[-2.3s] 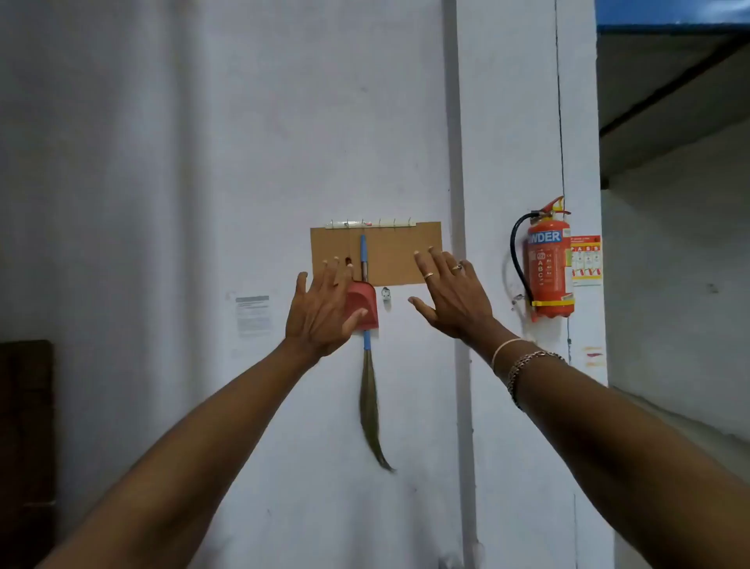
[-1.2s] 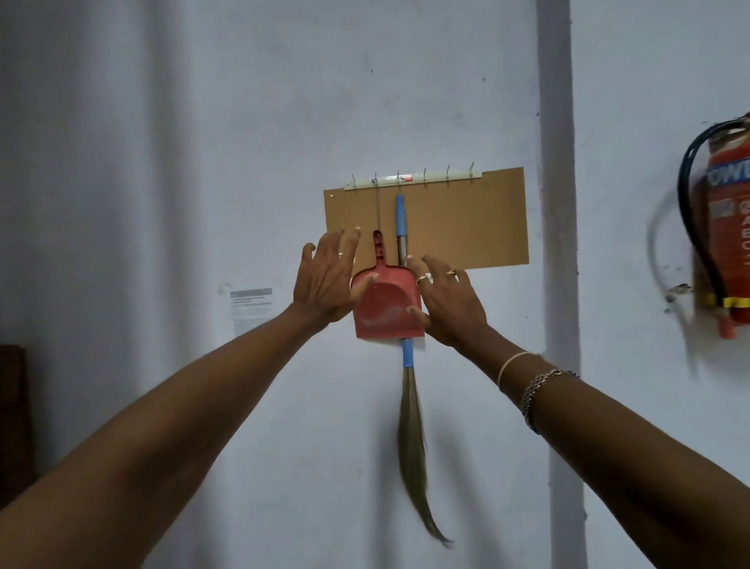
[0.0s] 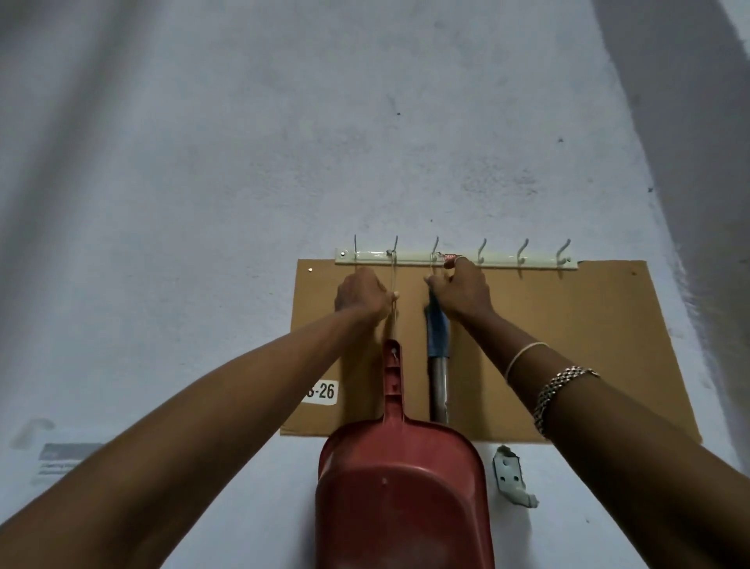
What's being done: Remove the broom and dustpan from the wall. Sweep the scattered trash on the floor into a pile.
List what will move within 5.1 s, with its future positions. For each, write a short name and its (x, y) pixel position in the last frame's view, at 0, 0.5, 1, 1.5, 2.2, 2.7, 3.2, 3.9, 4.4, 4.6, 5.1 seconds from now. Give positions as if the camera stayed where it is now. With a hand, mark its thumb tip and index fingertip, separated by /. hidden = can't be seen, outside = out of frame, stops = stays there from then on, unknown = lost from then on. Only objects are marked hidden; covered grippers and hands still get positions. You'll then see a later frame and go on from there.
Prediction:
red plastic dustpan: (401, 487) (398, 462) (385, 432) (396, 527) outside hidden hidden hidden hidden hidden hidden
grass broom with blue handle: (438, 399) (438, 392) (448, 369) (460, 459) outside hidden hidden hidden hidden hidden hidden
left hand: (398, 292)/(388, 301) (382, 268)/(380, 272) (383, 237)/(380, 240) (395, 300)/(393, 303) outside unknown
right hand: (427, 275)/(443, 268) (442, 260)/(442, 270) (445, 235)/(443, 243) (450, 281)/(447, 290) (504, 526)/(509, 543) outside unknown

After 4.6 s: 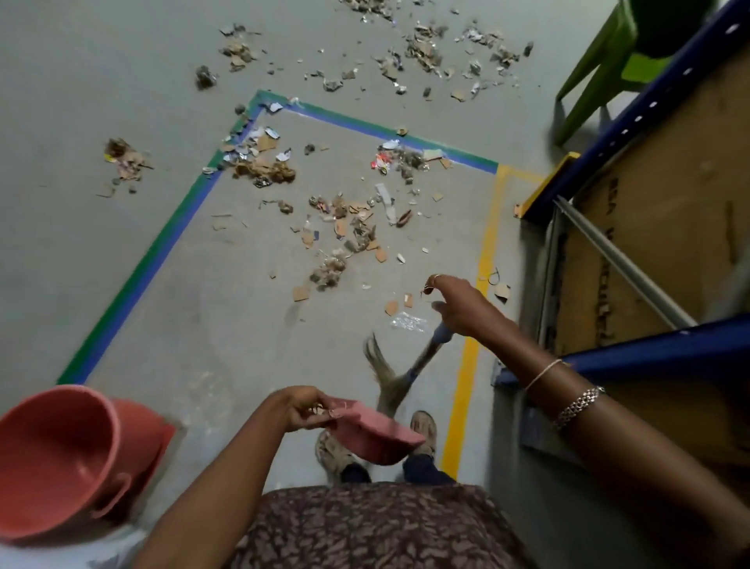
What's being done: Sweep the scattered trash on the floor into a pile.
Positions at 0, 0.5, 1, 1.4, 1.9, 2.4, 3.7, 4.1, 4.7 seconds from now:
red plastic dustpan: (371, 431) (387, 477) outside (314, 533) (326, 506) (266, 420) (277, 293) (255, 279) (207, 253)
grass broom with blue handle: (417, 367) (440, 419) (443, 515) (426, 536) (394, 513) (374, 433) (379, 308) (382, 293) (314, 302)
left hand: (327, 416)/(330, 418) (364, 464)/(344, 475) (347, 564)/outside outside/(265, 553) (273, 514)/(248, 523) (226, 453)/(205, 402) (256, 321)/(229, 269) (236, 304)/(209, 255) (181, 274)/(161, 227)
right hand: (438, 312)/(429, 293) (511, 442)/(506, 419) outside outside outside (360, 493)/(369, 486) (374, 343)/(374, 341) (370, 338)/(386, 328) (297, 326)/(302, 333)

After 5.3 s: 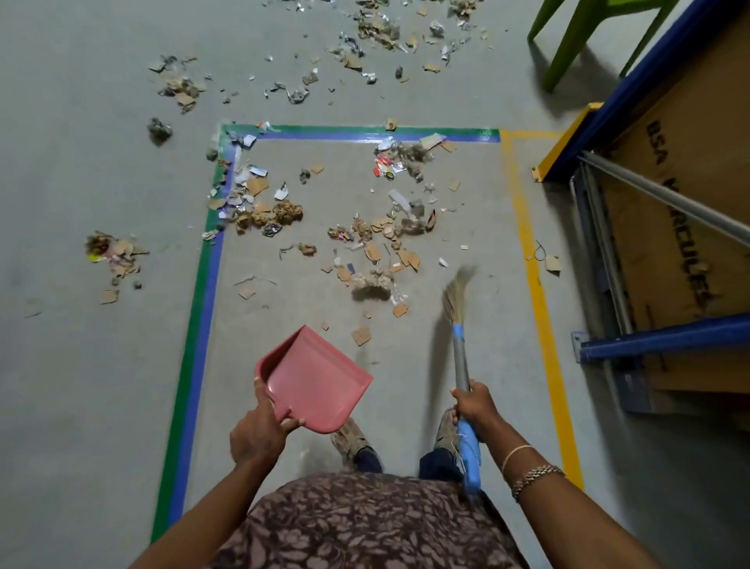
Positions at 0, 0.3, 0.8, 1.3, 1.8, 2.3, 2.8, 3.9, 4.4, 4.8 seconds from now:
red plastic dustpan: (313, 380) (305, 391) (290, 396) (279, 412) (272, 424) (267, 421) (251, 440) (277, 375) (295, 317) (309, 277)
grass broom with blue handle: (459, 352) (420, 373) (387, 315) (405, 391) (351, 347) (364, 335) (353, 358) (384, 314) (403, 222) (465, 240)
left hand: (302, 419)/(254, 379) (295, 429)/(241, 393) (284, 435)/(228, 405) (274, 450)/(217, 422) (269, 466)/(208, 437) (269, 461)/(207, 437) (256, 482)/(188, 465) (281, 415)/(216, 393) (300, 352)/(239, 332) (306, 308)/(251, 284)
right hand: (454, 394)/(458, 395) (412, 408)/(420, 410) (401, 355)/(402, 350) (408, 428)/(408, 425) (366, 384)/(369, 386) (394, 380)/(396, 372) (386, 378)/(392, 373) (420, 330)/(419, 325) (438, 259)/(437, 242) (469, 280)/(476, 277)

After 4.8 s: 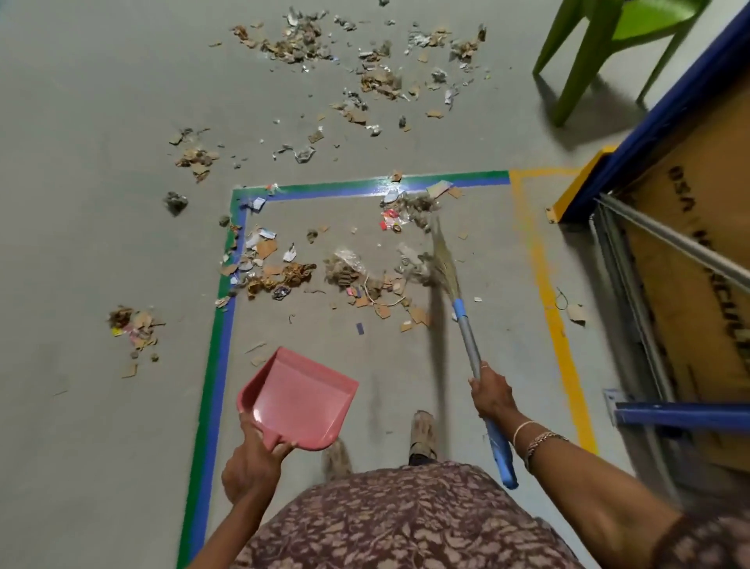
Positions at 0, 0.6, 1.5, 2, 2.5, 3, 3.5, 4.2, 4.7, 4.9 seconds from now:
red plastic dustpan: (298, 399) (282, 365) (285, 340) (322, 310) (399, 306) (467, 318) (492, 314) (478, 258) (491, 250) (486, 255)
grass broom with blue handle: (468, 334) (418, 373) (400, 379) (432, 371) (484, 371) (538, 371) (641, 475) (584, 356) (646, 357) (615, 322)
left hand: (294, 439)/(237, 414) (266, 397)/(232, 356) (268, 368)/(240, 325) (304, 336)/(280, 289) (379, 331)/(355, 290) (456, 344)/(424, 302) (477, 336)/(451, 290) (466, 275)/(441, 244) (473, 272)/(453, 224) (469, 277)/(447, 224)
right hand: (474, 382)/(483, 376) (411, 409)/(421, 412) (392, 406)/(405, 409) (424, 416)/(428, 427) unknown

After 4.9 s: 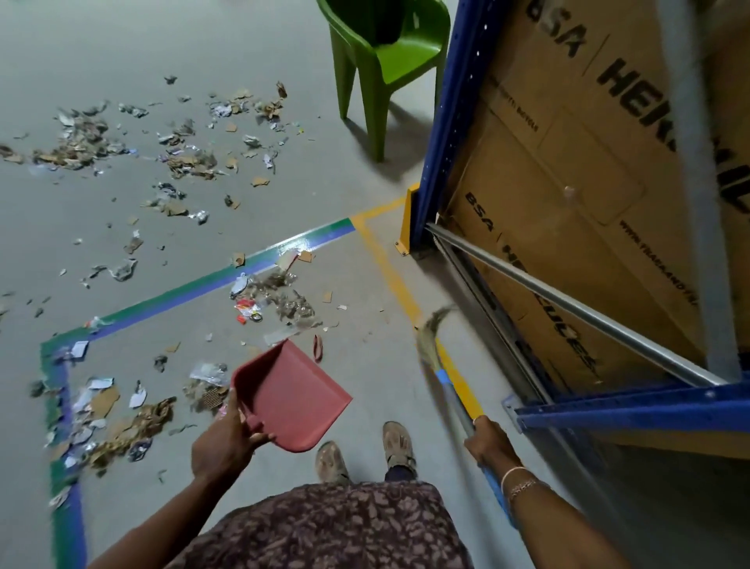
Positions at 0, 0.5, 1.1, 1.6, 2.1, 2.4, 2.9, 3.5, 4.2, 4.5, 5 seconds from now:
red plastic dustpan: (289, 395) (284, 425) (262, 482) outside outside outside outside outside outside outside outside
grass broom with blue handle: (451, 392) (402, 380) (402, 389) (316, 444) (251, 536) outside outside outside outside outside outside
left hand: (275, 435)/(230, 382) (285, 465)/(225, 443) (271, 527)/(194, 530) outside outside outside outside outside outside outside outside
right hand: (468, 441)/(474, 435) (441, 428)/(441, 407) (417, 421)/(423, 414) (354, 480)/(359, 467) unknown

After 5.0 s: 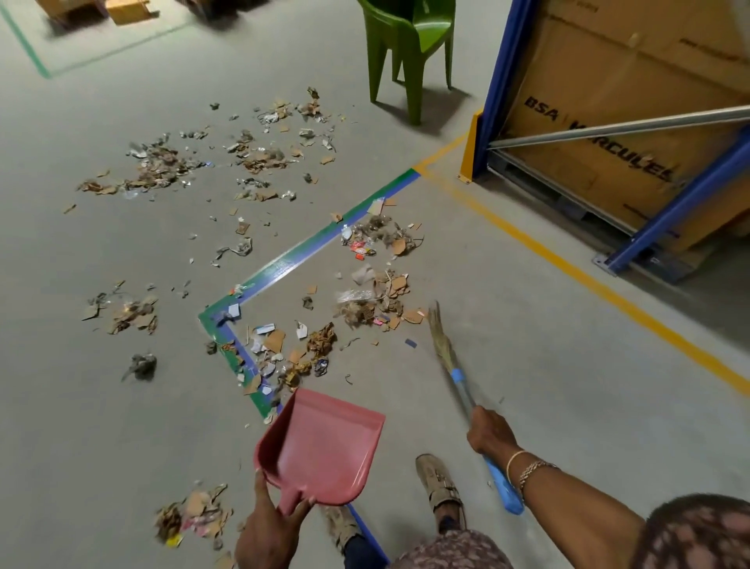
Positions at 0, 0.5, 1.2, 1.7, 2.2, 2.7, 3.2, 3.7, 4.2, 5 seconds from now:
red plastic dustpan: (320, 447) (258, 451) (248, 475) (244, 518) outside outside outside outside outside outside
grass broom with blue handle: (463, 391) (400, 399) (360, 417) (408, 546) (356, 540) outside (266, 563) (256, 555) outside (220, 565)
left hand: (316, 496)/(253, 472) (244, 491)/(196, 468) (235, 517)/(188, 493) outside/(179, 540) outside outside outside outside outside outside
right hand: (474, 430)/(476, 423) (406, 453)/(422, 452) (367, 469)/(381, 468) outside outside outside outside outside outside outside

